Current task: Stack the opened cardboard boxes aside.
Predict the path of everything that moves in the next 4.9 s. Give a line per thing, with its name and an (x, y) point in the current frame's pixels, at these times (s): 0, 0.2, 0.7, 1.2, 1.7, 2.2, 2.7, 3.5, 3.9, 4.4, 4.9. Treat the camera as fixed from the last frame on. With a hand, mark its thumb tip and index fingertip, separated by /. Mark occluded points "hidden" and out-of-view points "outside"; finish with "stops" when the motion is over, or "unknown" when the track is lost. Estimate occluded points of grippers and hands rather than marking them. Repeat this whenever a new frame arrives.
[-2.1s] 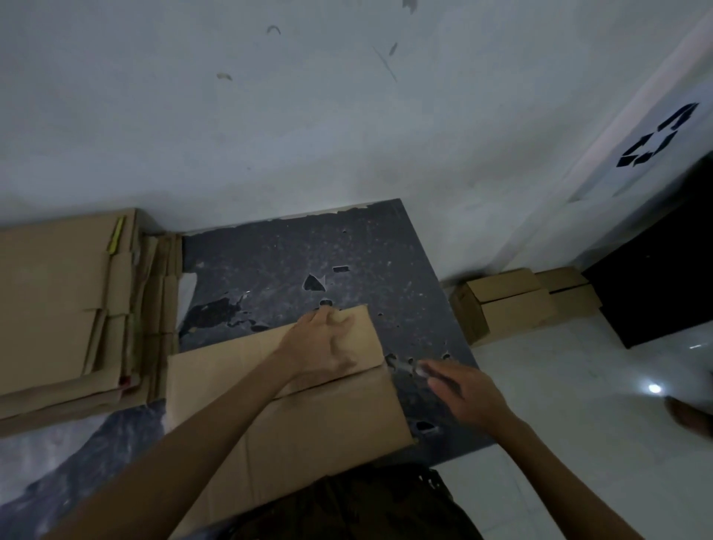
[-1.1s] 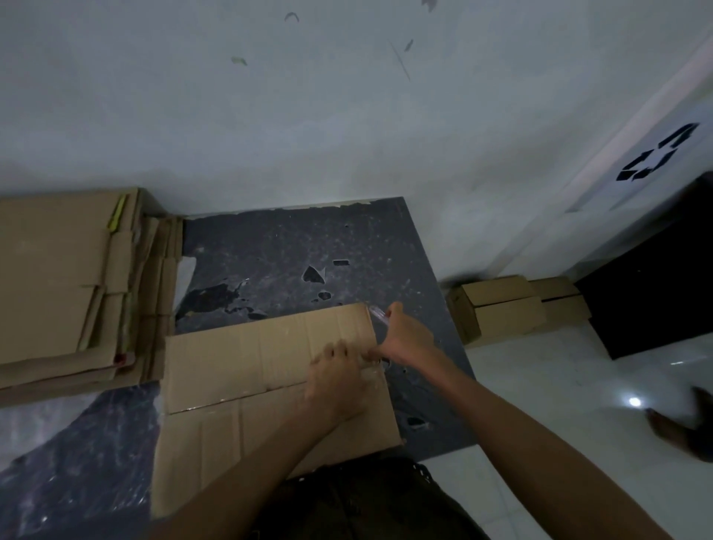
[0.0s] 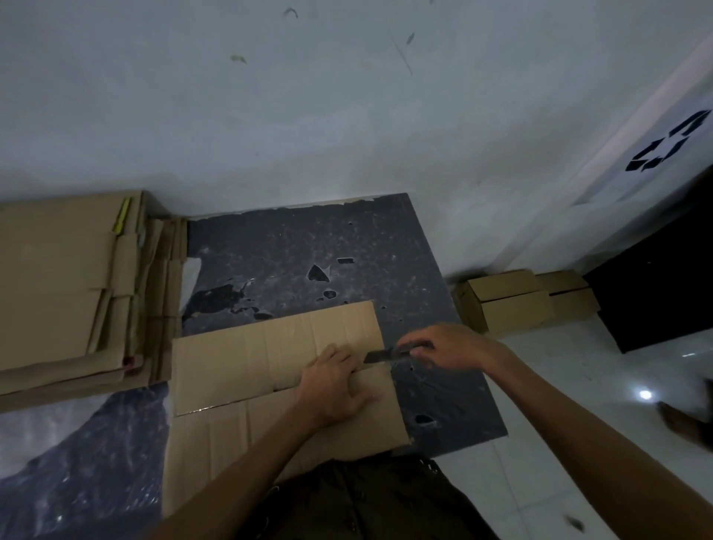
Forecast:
green utility knife: (407, 351) (404, 357) (422, 359) (228, 392) (118, 475) (99, 444) (105, 418) (142, 412) (140, 416) (134, 433) (112, 473)
left hand: (381, 391)/(358, 372) (381, 391)/(355, 376) (367, 376)/(358, 363) (237, 383)/(248, 384) (138, 470)/(164, 413) (144, 444)/(154, 418) (145, 419)/(159, 400) (142, 401)/(148, 408) (141, 406)/(147, 411) (140, 420)/(138, 436) (134, 465)/(140, 458)
right hand: (408, 350)/(393, 344) (405, 353)/(390, 349) (418, 350)/(408, 357) (256, 389)/(243, 363) (222, 414)/(187, 345) (212, 410)/(182, 342) (196, 413)/(187, 356) (151, 434)/(194, 409) (154, 457)/(204, 400) (149, 459)/(182, 419) (173, 434)/(178, 423)

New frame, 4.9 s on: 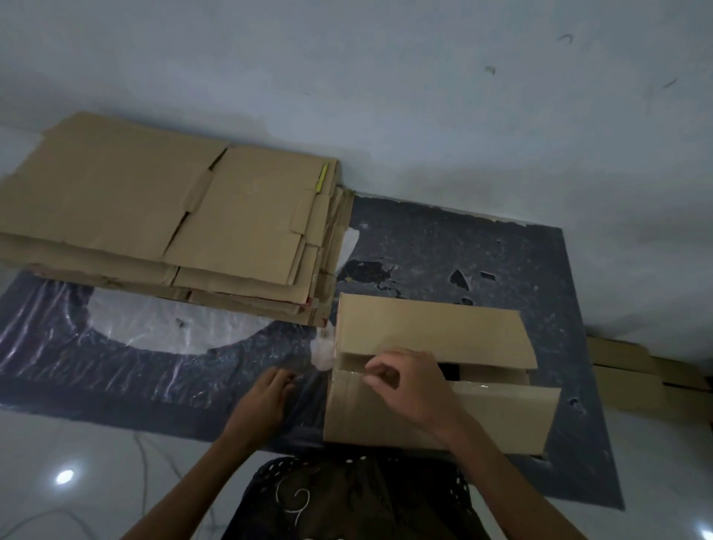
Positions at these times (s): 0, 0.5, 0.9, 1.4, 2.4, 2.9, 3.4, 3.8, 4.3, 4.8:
brown cardboard box with printed interior: (437, 375) (437, 375) (440, 364) (434, 384) (505, 309) (483, 325) (506, 329) (493, 295) (492, 294) (499, 296)
green utility knife: (295, 382) (274, 404) stops
left hand: (295, 386)/(295, 382) (310, 363)/(306, 359) (353, 263)/(366, 272) (421, 340)/(368, 283) (445, 332)/(412, 254) (458, 421)/(405, 338) (398, 243)/(401, 228) (432, 295)/(411, 292) (432, 311)/(435, 339) (426, 275)/(444, 286)
right hand: (363, 376)/(363, 369) (472, 387)/(466, 379) (507, 433)/(529, 358) (488, 493)/(516, 386) (595, 302)/(609, 285) (590, 375)/(601, 341) (384, 350)/(431, 294) (486, 350)/(458, 318) (494, 377)/(495, 310) (443, 334)/(455, 309)

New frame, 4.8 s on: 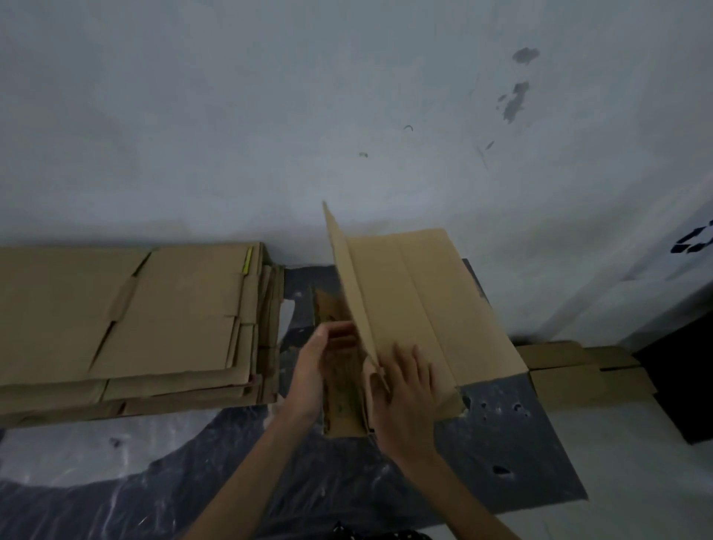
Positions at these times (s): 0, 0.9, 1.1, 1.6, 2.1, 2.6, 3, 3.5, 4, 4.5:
brown cardboard box with printed interior: (407, 328) (394, 346) (399, 345) (406, 337) (420, 342) (374, 356) (373, 355) (373, 364) (378, 357) (370, 349)
left hand: (337, 326)/(356, 332) (429, 445)/(419, 421) (448, 448)/(440, 418) (371, 286)/(321, 257) (327, 313)/(345, 298) (254, 365)/(254, 360) (311, 372)/(301, 381) (314, 389)/(299, 388) (317, 381)/(310, 377) (342, 388)/(343, 384)
right hand: (371, 374)/(379, 350) (420, 351)/(410, 336) (428, 359)/(425, 349) (444, 367)/(439, 344) (496, 345)/(487, 362) (396, 387)/(377, 354) (390, 416)/(371, 362) (495, 401)/(493, 405) (490, 397)/(493, 406) (479, 388)/(478, 397)

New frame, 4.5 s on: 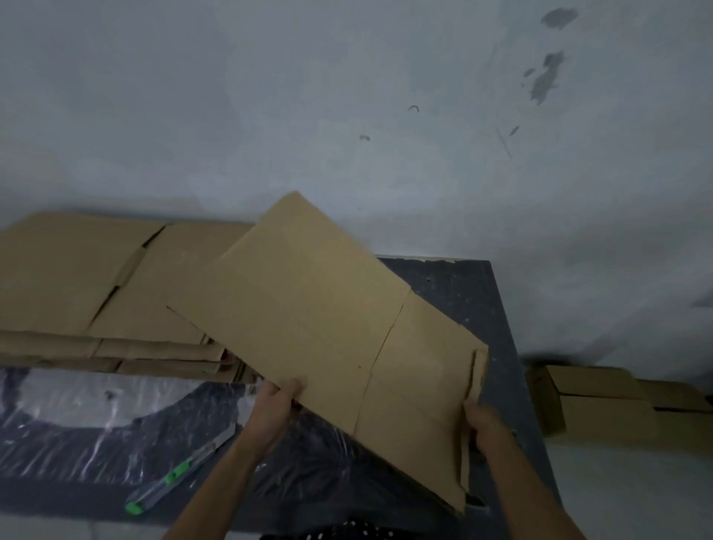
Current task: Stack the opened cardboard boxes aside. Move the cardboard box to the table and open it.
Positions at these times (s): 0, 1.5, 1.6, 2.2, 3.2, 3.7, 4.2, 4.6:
brown cardboard box with printed interior: (340, 345) (150, 292) (151, 289) (131, 269) stops
left hand: (303, 381)/(305, 377) (18, 310)/(26, 324) (18, 314)/(29, 328) outside outside (48, 408)/(51, 390) (56, 401)/(34, 408) (63, 403)/(52, 409)
right hand: (467, 405)/(467, 415) (212, 255)/(219, 257) (209, 260)/(218, 258) outside outside (76, 367)/(81, 362) (95, 360)/(99, 338) (104, 362)/(107, 331)

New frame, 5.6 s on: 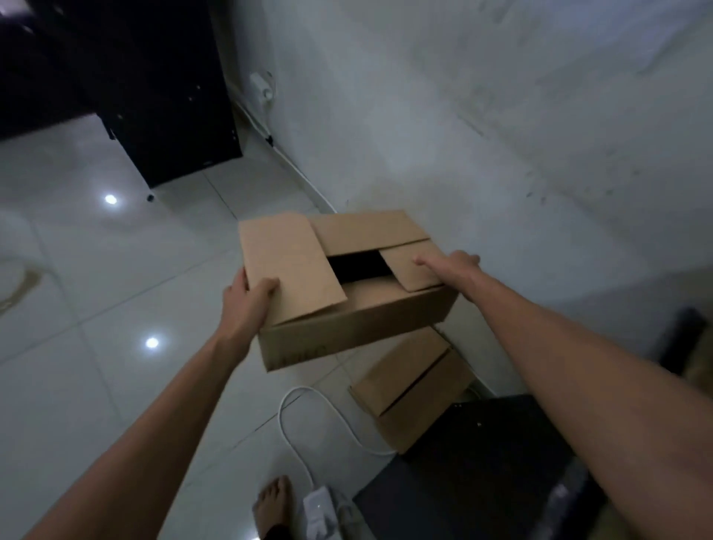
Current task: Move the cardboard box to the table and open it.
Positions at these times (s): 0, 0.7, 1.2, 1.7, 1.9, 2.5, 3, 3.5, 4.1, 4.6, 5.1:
cardboard box marked PICO: (348, 284) outside hidden hidden hidden hidden hidden hidden hidden hidden hidden

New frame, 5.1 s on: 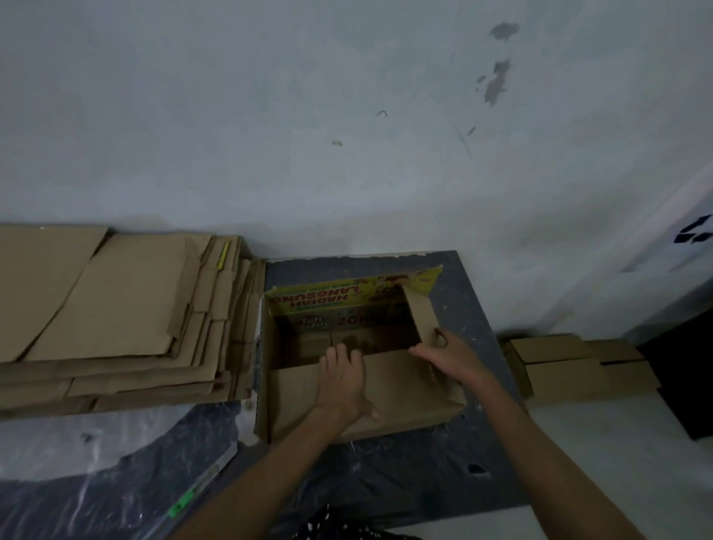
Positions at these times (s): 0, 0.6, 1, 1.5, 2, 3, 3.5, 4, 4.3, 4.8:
green utility knife: (198, 487) (198, 487) (198, 487) (198, 487) (198, 487) (180, 508) (224, 431) (310, 324) (327, 321) (324, 322)
cardboard box marked PICO: (356, 359) (363, 358) (363, 359) (382, 284) (378, 340) stops
left hand: (378, 415)/(357, 358) (313, 348)/(308, 341) (259, 341)/(261, 353) (247, 313)/(259, 320) (258, 326)/(277, 340) (225, 462)/(215, 449) (219, 405)/(217, 393) (298, 328)/(275, 309) (302, 333)/(257, 302) (299, 331)/(272, 295)
right hand: (407, 345)/(433, 327) (453, 301)/(444, 319) (455, 323)/(440, 346) (491, 302)/(481, 305) (472, 349)/(466, 308) (370, 353)/(362, 331) (352, 352)/(347, 341) (320, 337)/(304, 308) (342, 314)/(303, 303) (335, 305)/(294, 303)

